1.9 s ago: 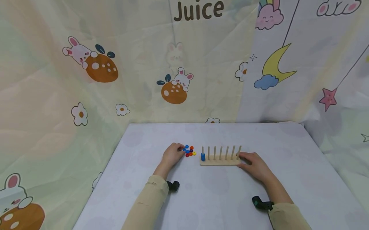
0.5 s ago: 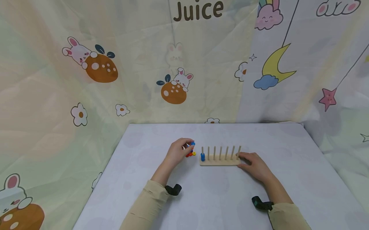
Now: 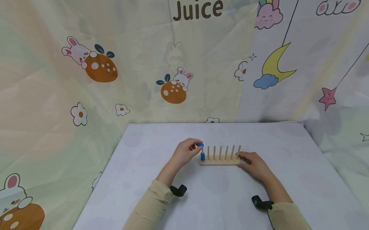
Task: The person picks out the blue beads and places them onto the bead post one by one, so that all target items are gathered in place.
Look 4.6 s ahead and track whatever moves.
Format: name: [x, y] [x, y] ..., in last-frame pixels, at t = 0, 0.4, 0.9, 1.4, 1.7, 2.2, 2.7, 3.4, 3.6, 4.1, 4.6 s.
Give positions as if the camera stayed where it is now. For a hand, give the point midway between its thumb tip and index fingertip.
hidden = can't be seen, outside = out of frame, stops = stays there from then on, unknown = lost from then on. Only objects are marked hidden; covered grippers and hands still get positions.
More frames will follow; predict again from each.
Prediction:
blue bead: [201, 144] [202, 147] [203, 150] [203, 153] stops
left hand: [203, 146] [204, 148] [205, 151] [204, 153] [203, 151] [187, 148] [187, 151] [189, 152] [189, 152] [188, 151] [191, 148]

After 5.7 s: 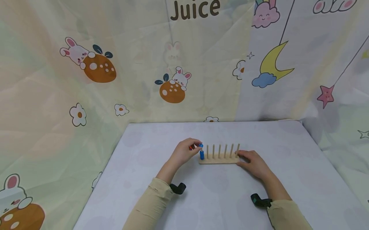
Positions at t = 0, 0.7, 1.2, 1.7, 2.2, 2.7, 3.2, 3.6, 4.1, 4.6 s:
blue bead: [186, 145] [186, 145] [186, 145] [186, 145] [186, 145] [186, 145] [184, 144] [186, 141] [197, 143] [201, 146]
left hand: [203, 147] [203, 152] [200, 150] [188, 147] [186, 146] [187, 147] [186, 146] [189, 143] [200, 144] [203, 147]

